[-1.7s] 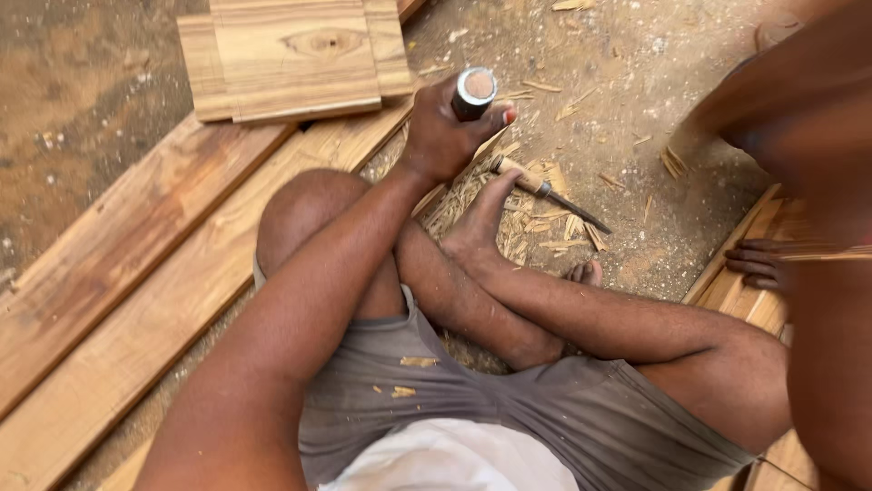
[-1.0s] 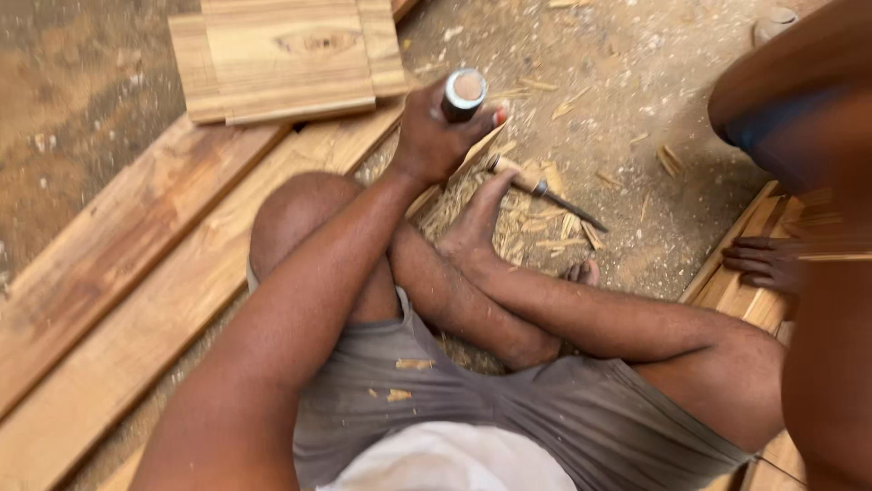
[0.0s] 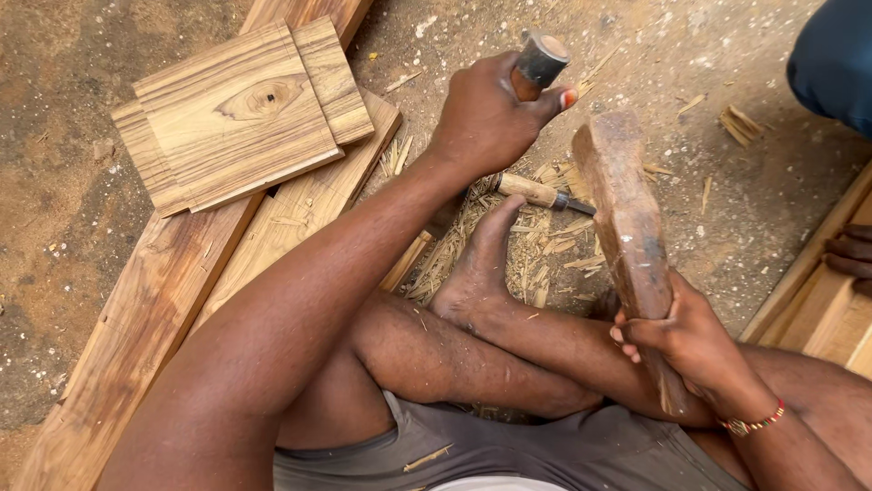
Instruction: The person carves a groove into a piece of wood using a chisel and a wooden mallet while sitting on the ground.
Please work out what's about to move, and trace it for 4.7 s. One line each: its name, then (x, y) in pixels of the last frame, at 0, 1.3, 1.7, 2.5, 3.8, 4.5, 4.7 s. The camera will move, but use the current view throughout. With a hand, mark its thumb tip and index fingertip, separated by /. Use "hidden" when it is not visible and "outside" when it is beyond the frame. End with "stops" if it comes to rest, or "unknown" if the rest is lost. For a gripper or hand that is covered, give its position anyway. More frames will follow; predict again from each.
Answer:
wide chisel with metal-capped wooden handle: (523, 87) (522, 71) (507, 78) (501, 76) (399, 192) stops
wooden mallet: (632, 245) (692, 54) (614, 37) (662, 47) hidden outside hidden
left hand: (571, 96)/(542, 85) (558, 77)/(528, 78) (544, 87)/(518, 77) (534, 88)/(510, 77) (458, 197)/(434, 197) (466, 182)/(435, 204) (456, 189)/(429, 203)
right hand: (626, 330)/(628, 283) (658, 99)/(683, 47) (636, 121)/(640, 22) (631, 118)/(647, 44) (601, 196)/(616, 91) (661, 243)/(764, 127) (607, 223)/(685, 100)

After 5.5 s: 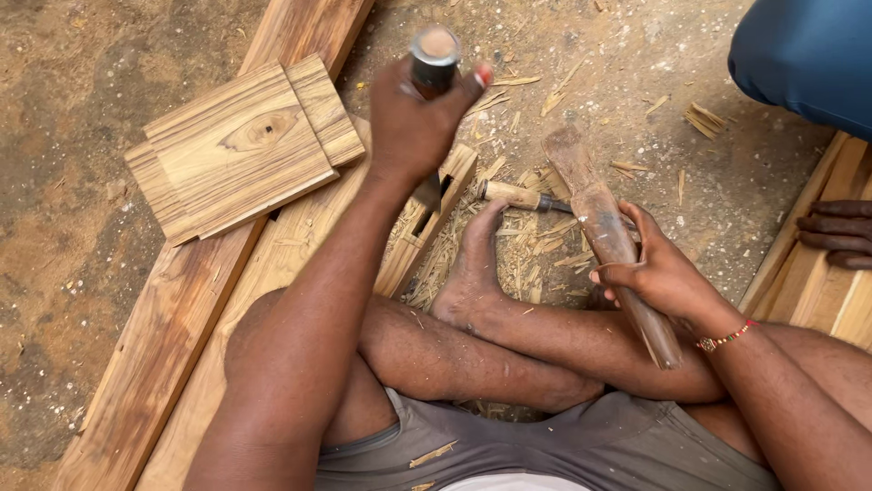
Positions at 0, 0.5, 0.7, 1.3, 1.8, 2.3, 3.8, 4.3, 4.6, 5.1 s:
wide chisel with metal-capped wooden handle: (432, 85) (449, 119) (547, 231) (631, 209) (615, 218) (458, 249) (540, 231) (525, 227) (523, 224) (530, 209)
wooden mallet: (608, 239) (598, 239) (602, 246) (615, 271) stops
left hand: (482, 72)/(459, 91) (514, 117)/(495, 124) (630, 255)/(606, 215) (301, 456)/(281, 414) (299, 458)/(290, 427) (442, 310)/(418, 241) (574, 270)/(591, 241) (566, 263)/(600, 230) (558, 258)/(597, 232) (565, 230)/(566, 204)
right hand: (591, 275)/(614, 205) (579, 275)/(597, 202) (533, 294)/(553, 220) (573, 266)/(555, 275) (564, 266)/(549, 274) (452, 288)/(465, 256) (586, 252)/(584, 208) (606, 219)/(604, 182) (603, 222)/(602, 186) (595, 166)/(607, 144)

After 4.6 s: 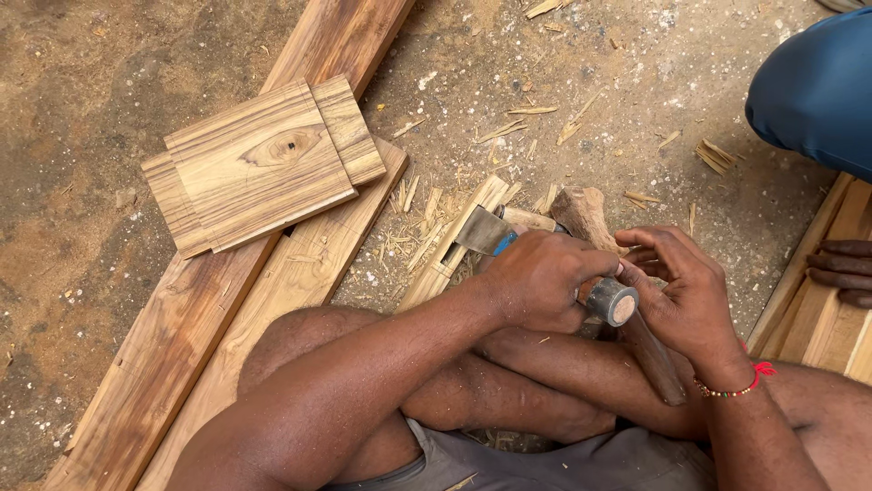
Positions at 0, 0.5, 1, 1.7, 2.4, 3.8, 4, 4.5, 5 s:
left hand: (575, 299)/(614, 277) (587, 276)/(590, 251) (573, 262)/(573, 235) (548, 243)/(553, 210) (554, 231)/(562, 201) (544, 222)/(554, 180) (540, 212)/(550, 181) (557, 219)/(559, 208) (561, 235)/(565, 216)
right hand: (619, 267)/(620, 234) (628, 225)/(640, 205) (471, 234)/(488, 202) (455, 224)/(465, 203) (446, 229)/(471, 208) (428, 179)/(447, 187) (430, 207)/(443, 201) (424, 175)/(441, 172) (441, 182)/(461, 182)

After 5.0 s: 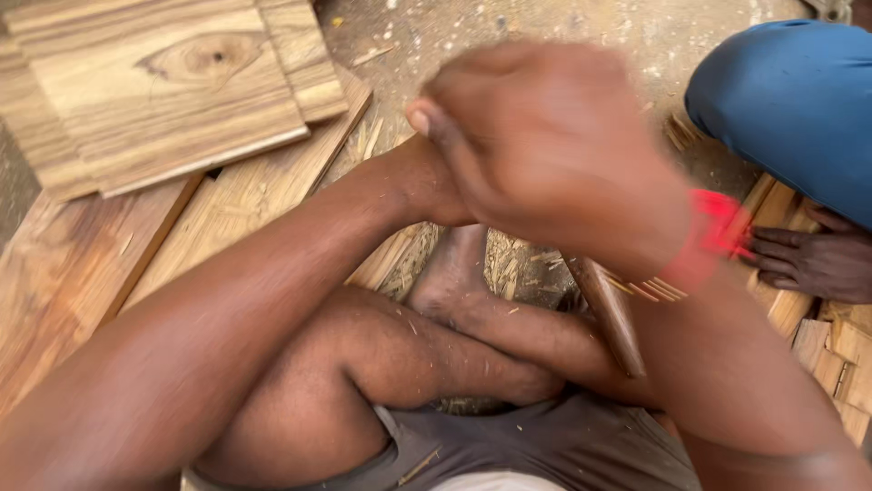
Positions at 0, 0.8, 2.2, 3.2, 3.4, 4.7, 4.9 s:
left hand: (548, 201)/(548, 180) (528, 194)/(544, 157) (575, 154)/(569, 131) (560, 162)/(555, 159) (551, 180)/(567, 151) (572, 194)/(541, 154) (585, 199)/(558, 155)
right hand: (446, 121)/(466, 125) (444, 138)/(468, 120) (427, 55)/(431, 44) (455, 98)/(469, 95) (414, 105)/(439, 107) (510, 267)/(508, 236) (470, 291)/(472, 258)

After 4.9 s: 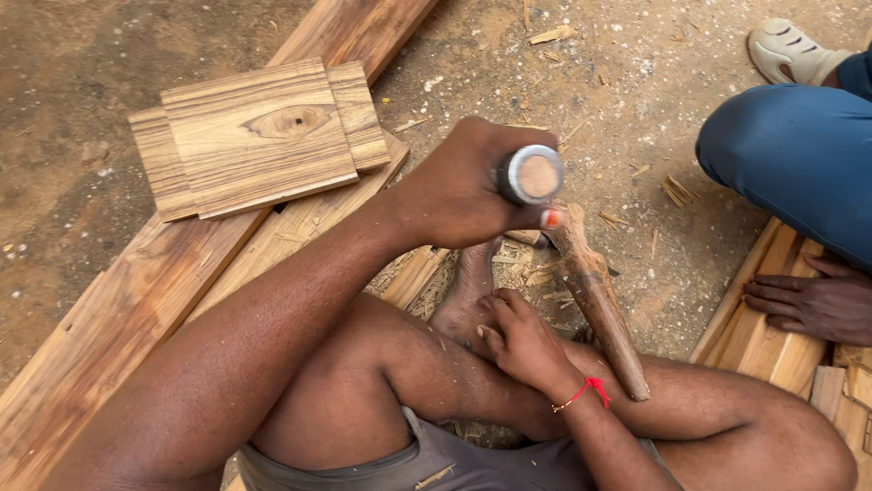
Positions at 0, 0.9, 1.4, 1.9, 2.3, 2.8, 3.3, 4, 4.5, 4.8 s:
wide chisel with metal-capped wooden handle: (522, 177) (532, 185) hidden hidden hidden (526, 177) (520, 180) (511, 186) (511, 203) (512, 201)
left hand: (566, 225)/(543, 193) (566, 221)/(557, 193) (559, 222)/(560, 208) (550, 205)/(557, 182) (553, 205)/(565, 176) (536, 218)/(533, 199) (528, 210)/(541, 176) (542, 228)/(529, 206) (517, 234)/(521, 206) (518, 230)/(530, 197)
right hand: (483, 331)/(485, 301) (519, 290)/(519, 275) (451, 147)/(457, 141) (438, 145)/(453, 144) (428, 135)/(448, 141) (423, 167)/(452, 169) (408, 149)/(441, 157) (455, 147)/(474, 152) (419, 174)/(433, 172) (423, 165)/(434, 163)

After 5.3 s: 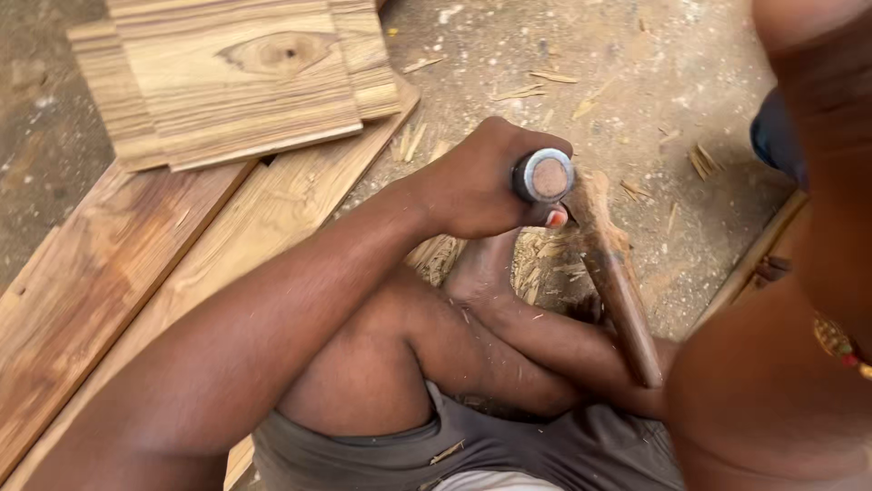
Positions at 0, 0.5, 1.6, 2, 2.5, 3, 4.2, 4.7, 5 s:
left hand: (553, 221)/(544, 191) (554, 211)/(556, 185) (521, 218)/(539, 179) (563, 209)/(556, 181) (540, 213)/(545, 186) (532, 212)/(543, 177) (527, 227)/(541, 194) (547, 204)/(556, 179) (548, 178)/(566, 161)
right hand: (439, 150)/(458, 154) (431, 154)/(452, 154) (403, 160)/(425, 160) (521, 102)/(508, 103) (436, 142)/(455, 138) (423, 176)/(451, 158) (428, 186)/(447, 176) (461, 126)/(460, 115) (433, 131)/(447, 125)

